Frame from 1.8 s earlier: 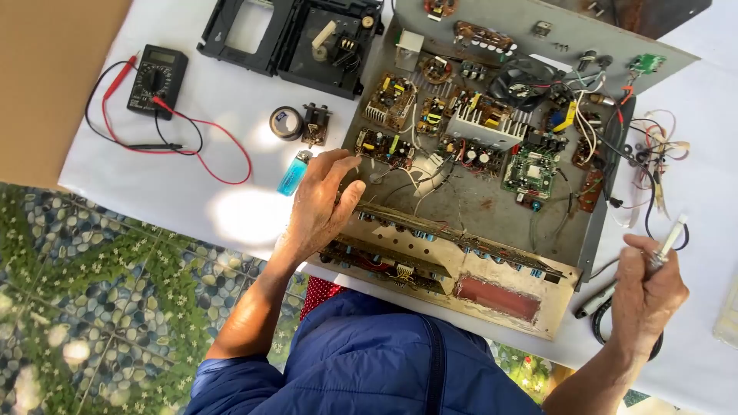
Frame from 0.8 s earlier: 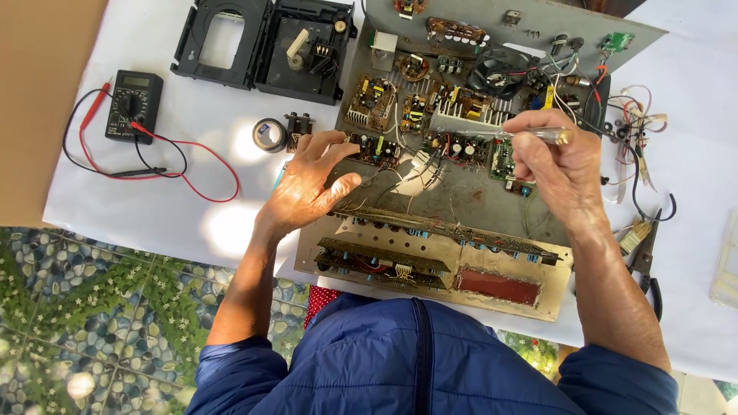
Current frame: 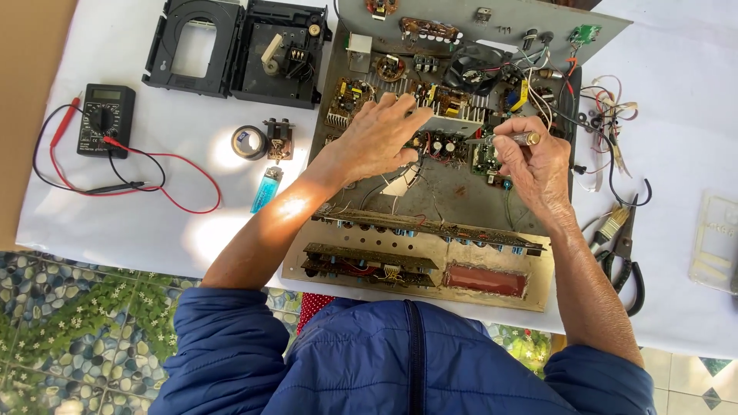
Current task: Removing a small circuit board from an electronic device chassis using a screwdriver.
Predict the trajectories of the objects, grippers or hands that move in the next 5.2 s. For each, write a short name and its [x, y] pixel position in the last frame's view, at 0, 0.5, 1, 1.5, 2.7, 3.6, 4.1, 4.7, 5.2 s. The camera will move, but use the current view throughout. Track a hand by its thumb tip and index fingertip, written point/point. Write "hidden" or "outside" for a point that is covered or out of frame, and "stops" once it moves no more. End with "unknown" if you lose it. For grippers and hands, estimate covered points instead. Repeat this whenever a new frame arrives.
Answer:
clear-handled tester screwdriver: [505, 139] [505, 140] [476, 150] [481, 153] [507, 153] [513, 154] [537, 149] [543, 147] [576, 165]
left hand: [415, 150]/[427, 116] [400, 139]/[425, 110] [395, 159]/[393, 151] [395, 164]/[389, 154] [394, 165]/[386, 166] [104, 129]/[117, 101] unknown
right hand: [498, 136]/[497, 133] [498, 138]/[497, 133] [473, 153]/[477, 141] [474, 157]/[479, 144] [503, 155]/[505, 144] [513, 156]/[512, 147] [542, 149]/[542, 143] [547, 146]/[545, 141] [582, 165]/[579, 160]

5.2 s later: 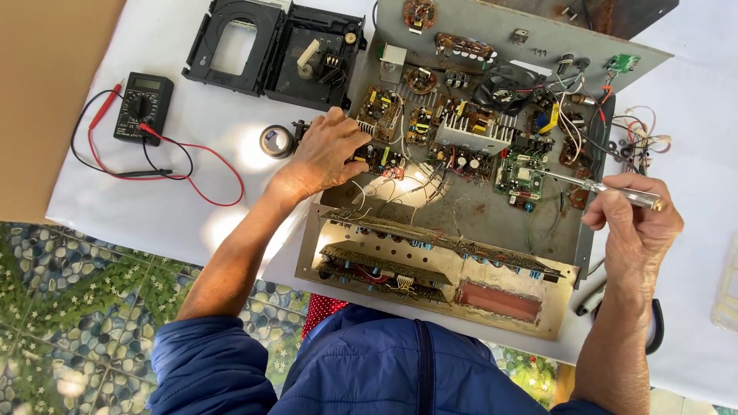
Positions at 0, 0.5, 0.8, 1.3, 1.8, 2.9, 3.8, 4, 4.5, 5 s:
clear-handled tester screwdriver: [602, 189] [572, 181] [576, 182] [585, 178] [556, 150] [531, 91] [556, 114] [572, 117] [632, 137] [613, 161]
small circuit board with yellow transformer: [381, 159] [383, 161] [375, 151] [377, 138] [421, 161] [479, 134] [440, 99] [443, 94] [441, 87] [451, 105]
left hand: [363, 167]/[367, 137] [371, 167]/[367, 147] [362, 162]/[362, 146] [371, 154]/[362, 130] [417, 170]/[424, 133] [473, 170]/[491, 99] [436, 135]/[437, 72] [436, 123]/[437, 69] [427, 108]/[431, 47] [441, 130]/[442, 70]
right hand: [608, 190]/[605, 184] [587, 181]/[581, 176] [589, 182]/[583, 177] [601, 179]/[596, 175] [552, 165]/[560, 163] [486, 152]/[521, 112] [550, 134]/[560, 119] [563, 133]/[576, 130] [661, 179]/[645, 134] [643, 195]/[631, 162]

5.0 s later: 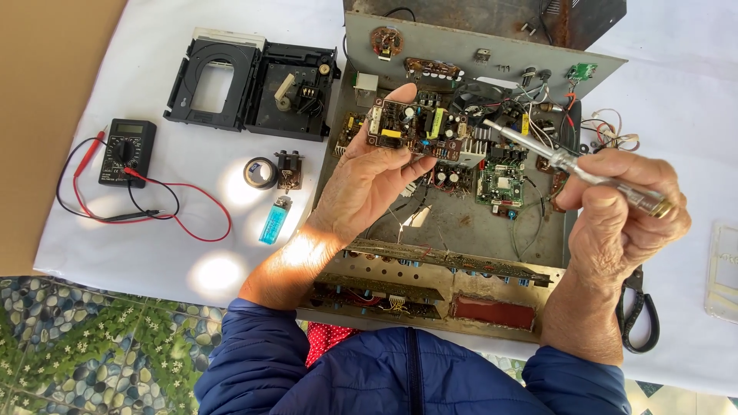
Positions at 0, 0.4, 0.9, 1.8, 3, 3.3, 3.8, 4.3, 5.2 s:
clear-handled tester screwdriver: [572, 166] [546, 177] [526, 185] [523, 185] [518, 186] [520, 186] [515, 186] [503, 180] [496, 186]
small circuit board with yellow transformer: [415, 127] [421, 132] [431, 148] [431, 149] [429, 146] [432, 145] [435, 151] [439, 149] [447, 145]
left hand: [410, 150]/[405, 95] [411, 157]/[409, 110] [422, 150]/[438, 106] [426, 160]/[420, 128] [424, 156]/[420, 125] [426, 158]/[424, 129] [428, 165]/[419, 125] [419, 144]/[417, 129] [423, 144]/[433, 117]
right hand: [601, 196]/[590, 165] [565, 201]/[562, 175] [556, 223]/[537, 186] [542, 199]/[538, 175] [515, 200]/[533, 186] [515, 201]/[536, 185] [513, 201]/[528, 183] [501, 192]/[515, 179] [491, 196]/[504, 185]

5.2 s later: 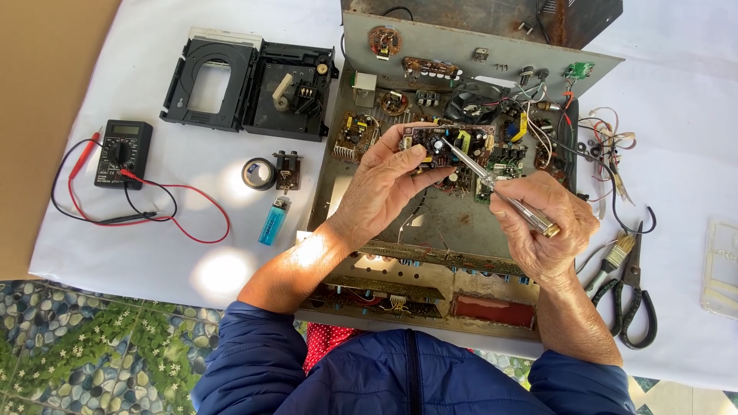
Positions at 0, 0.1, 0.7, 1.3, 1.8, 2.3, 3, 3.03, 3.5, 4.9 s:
clear-handled tester screwdriver: [497, 187] [497, 187] [494, 192] [503, 195] [509, 193] [542, 195] [531, 188] [531, 187] [534, 186] [585, 172]
small circuit board with yellow transformer: [447, 146] [448, 146] [443, 144] [429, 139] [434, 140] [417, 131] [344, 163] [344, 163] [353, 171] [356, 179]
left hand: [424, 146]/[433, 119] [424, 146]/[434, 119] [422, 149]/[431, 117] [416, 151]/[418, 129] [415, 150]/[416, 126] [389, 142]/[392, 118] [339, 159]/[332, 156] [340, 160]/[333, 157] [350, 183]/[350, 159] [341, 196]/[334, 169]
right hand: [492, 197]/[504, 186] [491, 198]/[504, 187] [492, 206]/[510, 190] [505, 214]/[512, 196] [511, 214]/[521, 193] [551, 222]/[557, 203] [533, 203]/[546, 188] [532, 202]/[546, 188] [532, 197]/[547, 186] [578, 177]/[585, 163]

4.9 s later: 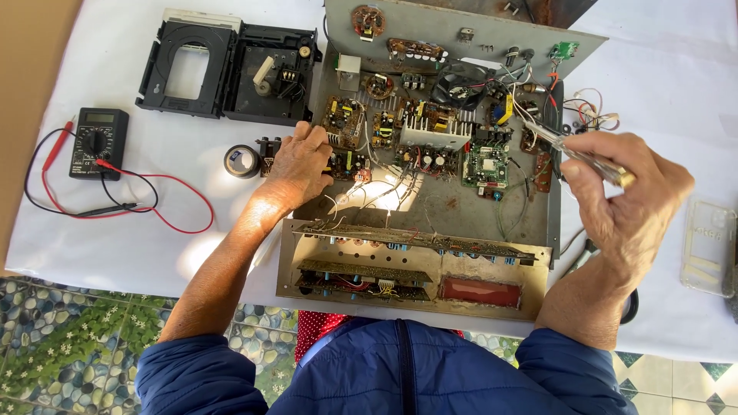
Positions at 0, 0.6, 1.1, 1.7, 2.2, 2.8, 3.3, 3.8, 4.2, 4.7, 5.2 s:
clear-handled tester screwdriver: [574, 152] [614, 132] [685, 156] [650, 142] [583, 164] [548, 139] [557, 134] [560, 137] [558, 133] [550, 136] [543, 135]
left hand: [330, 184]/[322, 156] [325, 214]/[322, 194] [303, 240]/[301, 209] [304, 234]/[312, 212] [302, 231]/[312, 210] [304, 230]/[315, 216] [303, 230]/[312, 217] [302, 233]/[311, 217] [301, 235]/[310, 218] [302, 234]/[310, 219] [355, 183]/[353, 170]
right hand: [567, 158]/[574, 144] [617, 134]/[621, 124] [721, 209]/[707, 161] [679, 182]/[670, 150] [570, 163]/[571, 159] [494, 145]/[496, 124] [501, 144]/[506, 130] [505, 147]/[508, 131] [506, 141]/[510, 129] [494, 147]/[498, 133] [490, 146]/[492, 133]

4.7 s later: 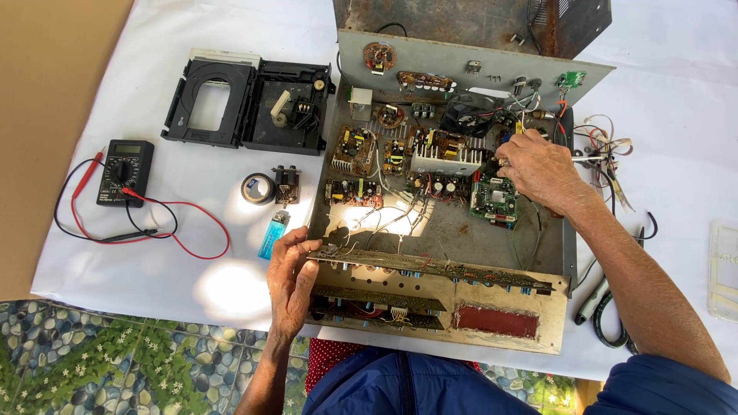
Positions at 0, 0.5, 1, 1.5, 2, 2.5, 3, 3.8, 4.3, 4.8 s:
clear-handled tester screwdriver: [556, 160] [549, 159] [547, 160] [493, 108] [474, 101] [476, 108] [486, 109] [486, 101] [487, 91] [477, 105]
small brown circuit board: [423, 111] [423, 111] [423, 111] [423, 111] [423, 111] [417, 110] [415, 116] [420, 106] [401, 115] [378, 136]
left hand: [309, 260]/[318, 245] [360, 212]/[358, 198] [396, 164]/[402, 135] [404, 165]/[398, 147] [402, 165]/[397, 145] [404, 168]/[398, 146] [402, 167]/[398, 145] [404, 161]/[400, 135] [391, 94]/[404, 97] [376, 112]/[388, 110]
right hand: [500, 171]/[503, 158] [496, 171]/[498, 158] [498, 170]/[498, 155] [444, 125]/[448, 119] [432, 138]/[439, 125] [438, 140]/[438, 126] [433, 132]/[438, 113] [432, 115]/[432, 94] [415, 116]/[416, 101] [412, 150]/[406, 124]

